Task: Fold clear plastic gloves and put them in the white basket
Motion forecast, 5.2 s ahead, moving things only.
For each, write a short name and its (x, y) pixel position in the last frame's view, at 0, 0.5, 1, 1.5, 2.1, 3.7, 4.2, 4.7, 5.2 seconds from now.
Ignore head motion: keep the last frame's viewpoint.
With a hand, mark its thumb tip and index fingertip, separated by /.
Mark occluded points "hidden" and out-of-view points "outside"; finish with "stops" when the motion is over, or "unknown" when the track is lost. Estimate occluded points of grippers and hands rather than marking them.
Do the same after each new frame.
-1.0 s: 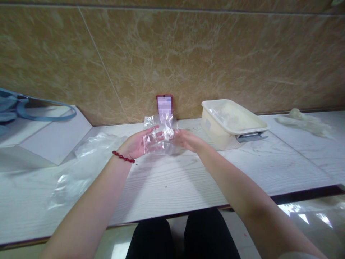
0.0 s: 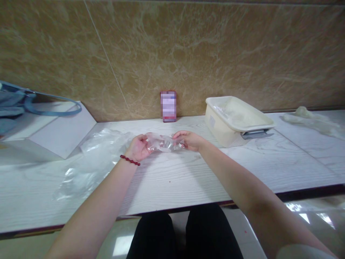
clear plastic glove: (165, 143) (168, 142) (167, 134) (167, 136) (167, 139) hidden hidden hidden hidden
left hand: (150, 136)/(154, 135) (157, 142)/(159, 137) (156, 139)/(156, 130) (161, 147)/(160, 131) (160, 145)/(161, 133) (163, 144)/(164, 136) (163, 144)/(164, 138) (170, 175)/(179, 168) (69, 207)/(77, 186)
right hand: (175, 140)/(174, 138) (177, 135)/(174, 130) (173, 142)/(173, 135) (175, 136)/(177, 135) (175, 132)/(175, 133) unknown

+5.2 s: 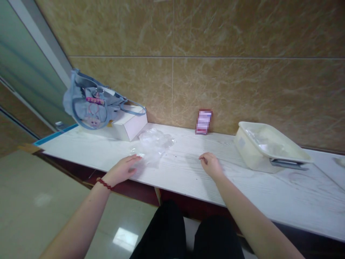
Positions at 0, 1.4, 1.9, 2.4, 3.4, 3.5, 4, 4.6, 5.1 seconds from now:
clear plastic glove: hidden (180, 151) (194, 143) (207, 143) (206, 159) (207, 159) (207, 156) stops
left hand: (138, 169)/(143, 159) (176, 135)/(174, 135) (186, 123)/(185, 124) (198, 126)/(197, 125) (194, 170)/(194, 168) (198, 163)/(198, 162) (207, 163)/(204, 152) (206, 160)/(204, 151) (202, 155)/(200, 147)
right hand: (203, 159)/(198, 161) (190, 138)/(189, 139) (208, 125)/(207, 127) (225, 131)/(222, 129) (218, 172)/(216, 167) (218, 162)/(219, 155) (204, 144)/(207, 148) (216, 148)/(215, 145) (218, 159)/(216, 153)

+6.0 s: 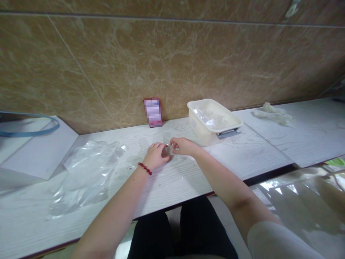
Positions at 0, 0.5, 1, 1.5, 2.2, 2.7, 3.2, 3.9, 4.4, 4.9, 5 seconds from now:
clear plastic glove: (170, 151) (170, 152) (169, 152) (168, 152) (156, 157) (153, 161) (154, 161) (155, 160) (154, 161) (158, 163) (159, 164)
left hand: (170, 156)/(168, 148) (165, 157)/(166, 154) (165, 158)/(166, 153) (156, 156)/(159, 155) (132, 159)/(131, 160) (135, 155)/(135, 153) (148, 153)/(148, 157) (147, 169)/(150, 159) (144, 185)/(145, 160) (136, 199)/(145, 189) (139, 197)/(147, 191)
right hand: (174, 152)/(170, 146) (175, 152)/(171, 152) (174, 150)/(170, 146) (176, 152)/(171, 147) (174, 150)/(169, 145) (159, 159)/(155, 155) (157, 158)/(151, 152) (157, 166)/(153, 164) (159, 167)/(155, 165) (178, 161)/(174, 159) (183, 170)/(178, 168)

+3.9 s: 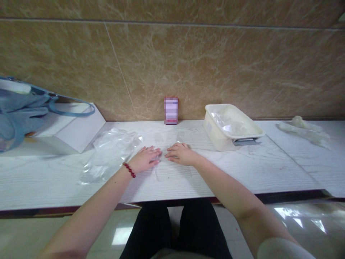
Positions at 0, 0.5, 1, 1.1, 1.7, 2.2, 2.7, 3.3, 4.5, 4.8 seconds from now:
clear plastic glove: (167, 154) (166, 155) (170, 157) (172, 158) (173, 156) (171, 144) (171, 140) (171, 137) (163, 139) (164, 138)
left hand: (159, 161)/(162, 153) (154, 175)/(158, 153) (148, 184)/(156, 178) (150, 183)/(157, 180) (155, 162)/(157, 161) (158, 134)/(157, 136) (161, 136)/(159, 131) (163, 137)/(163, 131) (145, 130)/(144, 126) (147, 129)/(147, 129)
right hand: (169, 160)/(165, 157) (170, 161)/(167, 159) (190, 159)/(185, 156) (193, 168)/(188, 165) (189, 170)/(187, 156) (182, 148)/(182, 148) (182, 136)/(183, 138) (182, 135)/(182, 132) (177, 139)/(179, 129) (177, 139)/(179, 129)

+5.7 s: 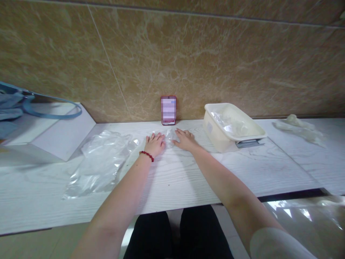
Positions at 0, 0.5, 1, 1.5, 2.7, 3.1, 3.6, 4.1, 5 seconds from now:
clear plastic glove: (168, 138) (168, 138) (174, 137) (175, 137) (164, 147) (165, 142) (166, 146) (164, 141) (166, 141)
left hand: (165, 142)/(166, 136) (163, 141)/(156, 135) (173, 147)/(169, 138) (175, 147)/(169, 137) (158, 145)/(164, 138) (158, 142)/(160, 137) (154, 138)/(156, 136) (154, 142)/(154, 134) (160, 147)/(160, 135)
right hand: (173, 141)/(175, 131) (175, 138)/(180, 130) (182, 139)/(182, 131) (185, 142)/(179, 138) (171, 143)/(171, 144) (173, 140)/(172, 138) (176, 139)/(179, 139) (171, 146)/(170, 140) (175, 140)/(177, 134)

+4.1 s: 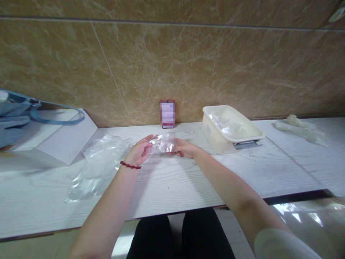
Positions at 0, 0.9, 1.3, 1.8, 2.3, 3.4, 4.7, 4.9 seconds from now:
clear plastic glove: (163, 144) (165, 144) (165, 144) (166, 146) (165, 145) (168, 143) (220, 122) (226, 119)
left hand: (153, 145)/(153, 137) (159, 150)/(159, 138) (158, 150)/(159, 139) (161, 151)/(161, 141) (162, 149)/(161, 139) (166, 149)/(163, 135) (171, 147)/(170, 139) (171, 147)/(170, 140)
right hand: (170, 149)/(169, 143) (174, 143)/(176, 137) (173, 140)/(175, 136) (175, 136)/(173, 140) (176, 136)/(174, 141) (177, 134)/(178, 138) unknown

